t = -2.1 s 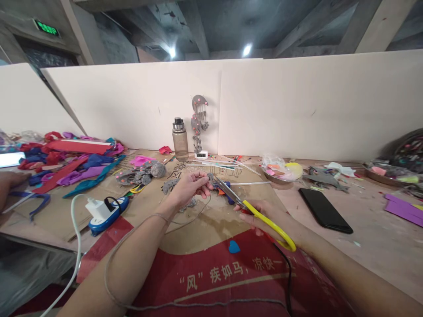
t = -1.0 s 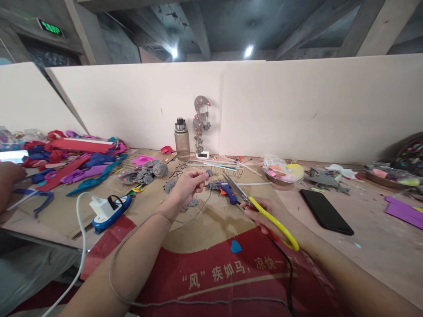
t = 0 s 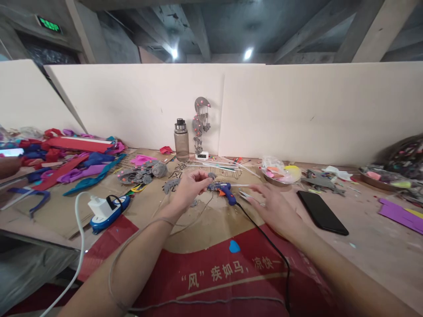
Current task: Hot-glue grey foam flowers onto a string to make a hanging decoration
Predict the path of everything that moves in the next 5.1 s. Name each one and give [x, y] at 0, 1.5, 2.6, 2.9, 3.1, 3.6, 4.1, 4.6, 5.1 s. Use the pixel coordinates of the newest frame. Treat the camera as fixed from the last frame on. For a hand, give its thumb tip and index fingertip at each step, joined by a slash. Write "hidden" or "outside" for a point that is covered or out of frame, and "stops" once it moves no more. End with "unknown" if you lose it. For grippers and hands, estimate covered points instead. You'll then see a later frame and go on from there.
scissors with yellow and red handles: [247, 196] [247, 196] [247, 196] [247, 196] [247, 196] [269, 215] [252, 199] [256, 193] [257, 192]
grey foam flower on a string: [211, 176] [210, 179] [206, 178] [203, 176] [207, 178] [209, 179] [211, 183] [213, 185] [213, 187]
left hand: [214, 180]/[208, 181] [212, 180]/[208, 184] [208, 178]/[204, 182] [206, 176]/[203, 182] [209, 177]/[206, 183] [211, 179]/[208, 184] [212, 183]/[208, 188] [213, 185]/[209, 192] [214, 187]/[210, 193]
right hand: [249, 199]/[248, 191] [215, 183]/[216, 187] [216, 190]/[211, 194] [235, 192]/[230, 194] [267, 206]/[262, 205] [279, 218]/[269, 205] [262, 207]/[253, 190] [268, 199]/[254, 185] [272, 197]/[252, 185]

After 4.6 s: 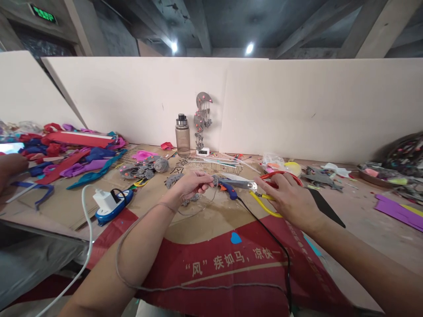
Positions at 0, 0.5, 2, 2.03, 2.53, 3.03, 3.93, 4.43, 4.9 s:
scissors with yellow and red handles: [258, 187] [260, 186] [258, 191] [258, 191] [258, 193] [273, 203] [288, 223] stops
blue hot glue gun: [228, 189] [228, 189] [228, 189] [228, 189] [228, 189] [228, 189] [222, 186] [232, 174] [231, 187]
grey foam flower on a string: [215, 180] [216, 181] [216, 182] [216, 182] [216, 182] [213, 176] [206, 166] [206, 165] [200, 163]
left hand: [216, 179]/[212, 186] [217, 181]/[212, 187] [218, 184]/[215, 190] [218, 184]/[215, 190] [218, 185]/[214, 191] [214, 175]/[212, 182] [207, 166]/[203, 172] [207, 166]/[201, 173] [200, 164]/[194, 171]
right hand: [269, 193]/[255, 180] [274, 191]/[254, 180] [269, 193]/[252, 184] [269, 193]/[252, 184] [269, 195]/[252, 187] [275, 206]/[269, 194] [225, 192]/[228, 190] [233, 181]/[232, 179] [228, 176]/[230, 172]

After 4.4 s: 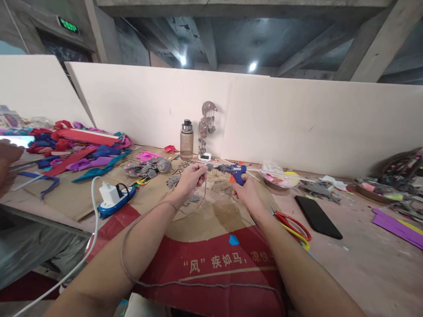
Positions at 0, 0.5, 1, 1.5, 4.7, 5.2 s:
blue hot glue gun: [235, 172] [236, 174] [224, 175] [225, 174] hidden [228, 173]
left hand: [210, 167]/[204, 174] [204, 165]/[197, 172] [203, 165]/[197, 172] [204, 165]/[197, 173] [203, 164]/[194, 170] [202, 164]/[195, 170]
right hand: [234, 185]/[233, 182] [230, 177]/[232, 175] [225, 181]/[226, 180] [225, 182]/[226, 180] unknown

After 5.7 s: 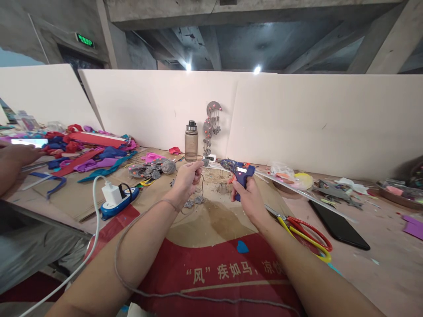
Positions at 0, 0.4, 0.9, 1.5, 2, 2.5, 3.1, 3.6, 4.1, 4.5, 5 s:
scissors with yellow and red handles: [301, 232] [301, 232] [301, 232] [301, 232] [301, 232] [301, 232] [301, 232] [301, 232] [301, 232] [301, 232] [287, 225]
blue hot glue gun: [239, 171] [231, 185] [234, 194] stops
grey foam flower on a string: [206, 162] [220, 172] [226, 183] [239, 176] [236, 177] [231, 180] [230, 182] [228, 184] [225, 183] [222, 181] [221, 179]
left hand: [205, 164]/[198, 170] [220, 172]/[211, 179] [227, 180]/[217, 187] [235, 212]/[237, 213] [233, 184]/[229, 190] [231, 182]/[226, 187] [231, 184]/[226, 186] [229, 190]/[225, 191] [225, 184]/[219, 183] [224, 182]/[218, 182] [225, 181]/[217, 181]
right hand: [235, 181]/[235, 180] [231, 187]/[234, 195] [230, 182]/[229, 185] [242, 178]/[244, 183] [240, 178]/[242, 183] [235, 182]/[234, 186] [234, 181]/[233, 183] [234, 182]/[232, 185] [230, 180]/[231, 194] [241, 207]/[241, 208] [297, 232]/[288, 223]

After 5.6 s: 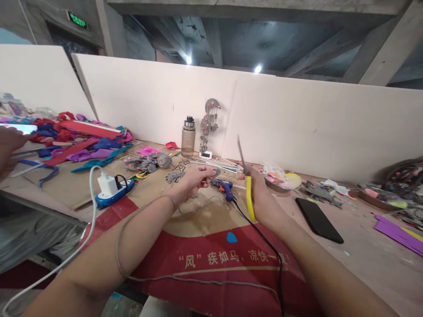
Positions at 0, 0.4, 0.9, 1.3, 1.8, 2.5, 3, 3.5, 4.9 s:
scissors with yellow and red handles: [248, 180] [239, 191] [239, 193] [237, 192] [238, 191] [239, 191] [239, 189] [239, 191] [242, 196]
right hand: [244, 191]/[241, 170] [243, 195]/[238, 184] [243, 194]/[238, 186] [239, 197]/[237, 188] [240, 196]/[240, 187] [242, 193]/[239, 185] [245, 193]/[241, 183] [245, 194]/[241, 185] [228, 195]/[230, 199]

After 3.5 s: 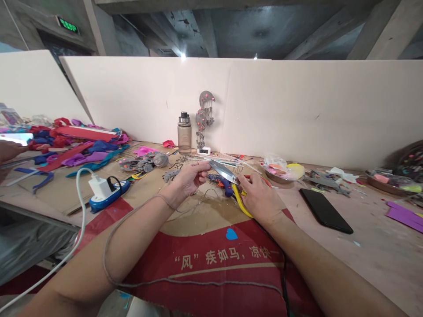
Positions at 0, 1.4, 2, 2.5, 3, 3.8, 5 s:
right hand: [244, 188]/[240, 179] [225, 190]/[228, 194] [225, 189]/[230, 195] stops

